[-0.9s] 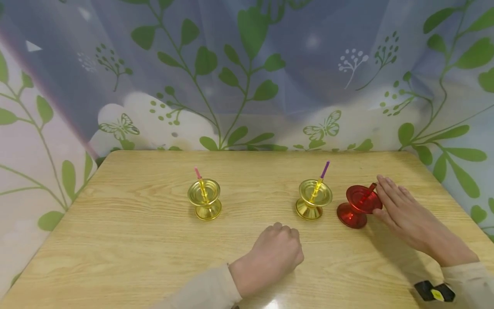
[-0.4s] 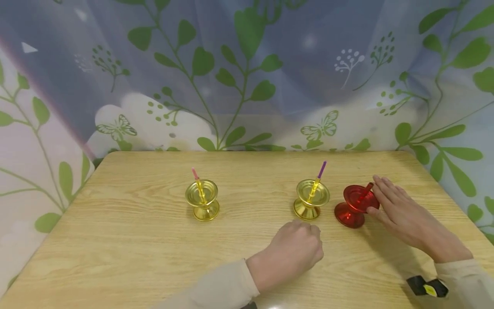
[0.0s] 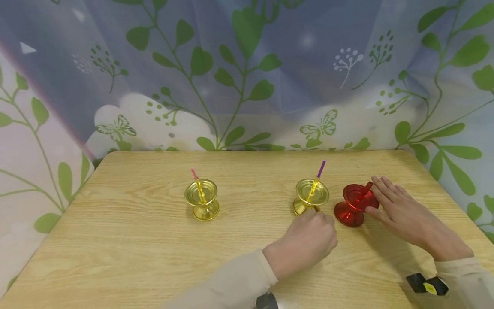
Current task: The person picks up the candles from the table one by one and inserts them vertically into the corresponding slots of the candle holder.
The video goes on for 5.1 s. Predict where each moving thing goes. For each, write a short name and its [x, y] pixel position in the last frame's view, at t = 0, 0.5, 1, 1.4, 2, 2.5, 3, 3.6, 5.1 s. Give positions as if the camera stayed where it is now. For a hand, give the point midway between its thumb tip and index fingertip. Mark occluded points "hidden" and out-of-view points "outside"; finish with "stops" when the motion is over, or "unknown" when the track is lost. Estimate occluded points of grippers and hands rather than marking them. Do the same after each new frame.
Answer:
blue candle: hidden [353, 209] [371, 186] [384, 168] [380, 168] [378, 167] [376, 170] [377, 174] [374, 174]
left hand: [317, 233] [342, 213] [360, 191] [374, 171] [370, 170] [370, 170] [368, 177] [367, 180] [377, 213]

